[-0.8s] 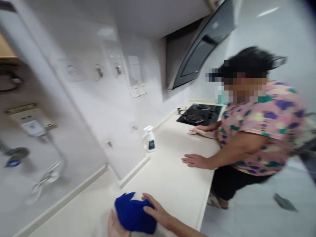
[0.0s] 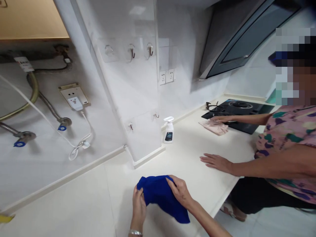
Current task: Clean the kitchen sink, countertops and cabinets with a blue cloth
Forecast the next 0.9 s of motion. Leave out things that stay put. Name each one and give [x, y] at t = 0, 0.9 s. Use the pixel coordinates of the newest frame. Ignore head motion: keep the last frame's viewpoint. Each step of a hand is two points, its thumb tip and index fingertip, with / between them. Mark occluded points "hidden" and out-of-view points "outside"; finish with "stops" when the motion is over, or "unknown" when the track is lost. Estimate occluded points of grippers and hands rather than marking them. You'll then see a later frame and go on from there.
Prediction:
left hand: [143, 187]/[141, 183] [144, 177]/[144, 171]
right hand: [167, 179]/[165, 183] [181, 178]/[181, 181]

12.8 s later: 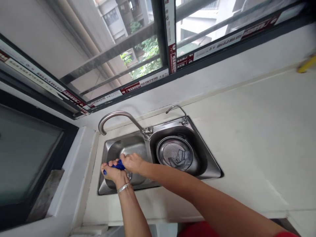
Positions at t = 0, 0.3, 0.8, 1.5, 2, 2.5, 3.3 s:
blue cloth: [118, 165] [145, 153] outside hidden hidden hidden hidden
left hand: [110, 162]/[106, 165] [141, 143]/[138, 142] outside unknown

